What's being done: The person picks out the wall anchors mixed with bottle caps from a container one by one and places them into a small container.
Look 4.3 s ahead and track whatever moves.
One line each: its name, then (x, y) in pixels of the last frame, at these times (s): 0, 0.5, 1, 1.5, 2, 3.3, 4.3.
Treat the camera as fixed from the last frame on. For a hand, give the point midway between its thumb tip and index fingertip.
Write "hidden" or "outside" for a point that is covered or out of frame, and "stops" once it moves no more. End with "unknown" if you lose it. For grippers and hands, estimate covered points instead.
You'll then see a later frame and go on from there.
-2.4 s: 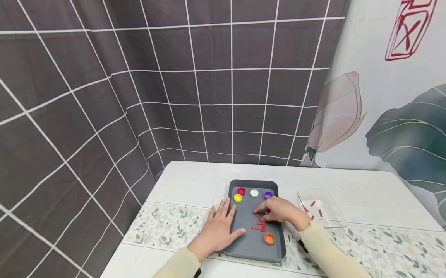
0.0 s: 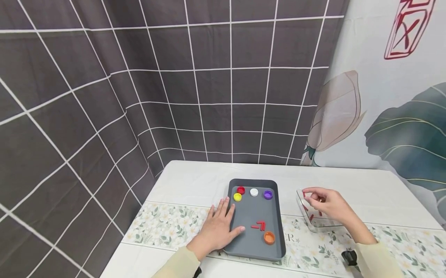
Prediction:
red wall anchor: (305, 195) (316, 195) (317, 212) stops
right hand: (308, 196) (321, 197) (316, 196) (289, 203) (276, 213) (266, 225) (266, 230)

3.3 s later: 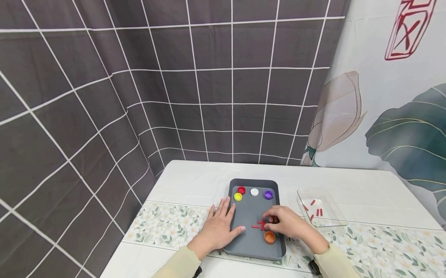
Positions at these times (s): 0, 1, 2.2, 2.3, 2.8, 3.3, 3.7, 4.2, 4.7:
red wall anchor: (264, 225) (266, 223) (266, 222) (266, 221) (265, 215) (279, 204) (293, 200) (309, 197) (315, 197)
right hand: (266, 224) (267, 230) (268, 227) (269, 227) (269, 218) (282, 207) (297, 202) (313, 200) (320, 201)

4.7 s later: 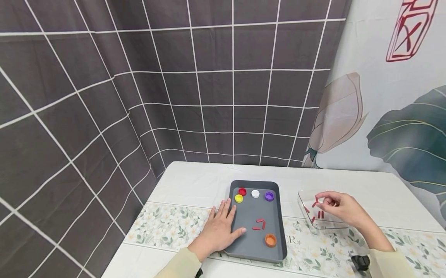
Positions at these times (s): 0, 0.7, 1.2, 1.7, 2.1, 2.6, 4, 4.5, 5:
red wall anchor: (316, 199) (311, 209) stops
right hand: (322, 203) (318, 200) (291, 205) (277, 213) (273, 218) (268, 225) (268, 229) (269, 228) (270, 224)

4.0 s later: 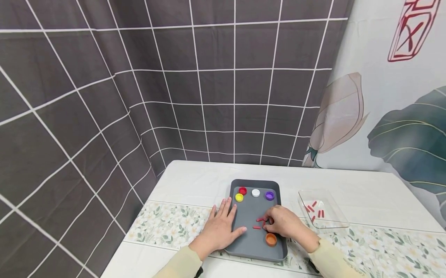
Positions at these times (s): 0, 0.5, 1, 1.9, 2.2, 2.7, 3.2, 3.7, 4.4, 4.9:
red wall anchor: (264, 223) (264, 223) (265, 221) (289, 204) (303, 203) (321, 202) stops
right hand: (268, 228) (269, 227) (270, 224) (296, 208) (310, 205) (328, 206) (327, 200) (298, 206) (268, 216) (263, 220)

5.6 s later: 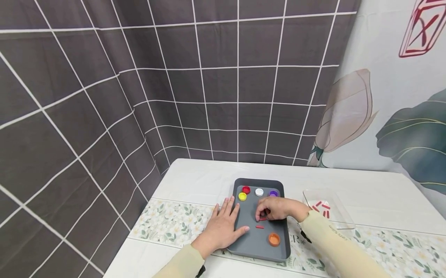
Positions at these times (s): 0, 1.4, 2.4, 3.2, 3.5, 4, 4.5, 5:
red wall anchor: (263, 219) (262, 219) (277, 209) (319, 200) (326, 199) (319, 203) stops
right hand: (267, 221) (266, 221) (281, 211) (325, 202) (331, 200) (333, 198) (314, 201) (283, 213)

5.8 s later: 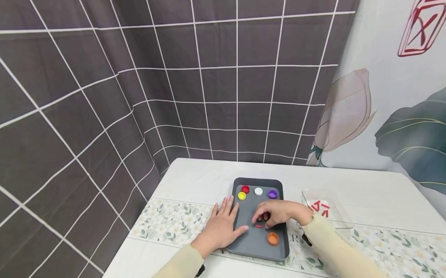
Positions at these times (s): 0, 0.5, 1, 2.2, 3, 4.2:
red wall anchor: (259, 226) (259, 226) (259, 226) (258, 218) (275, 205) (320, 201)
right hand: (263, 228) (263, 230) (263, 230) (260, 221) (277, 208) (324, 202)

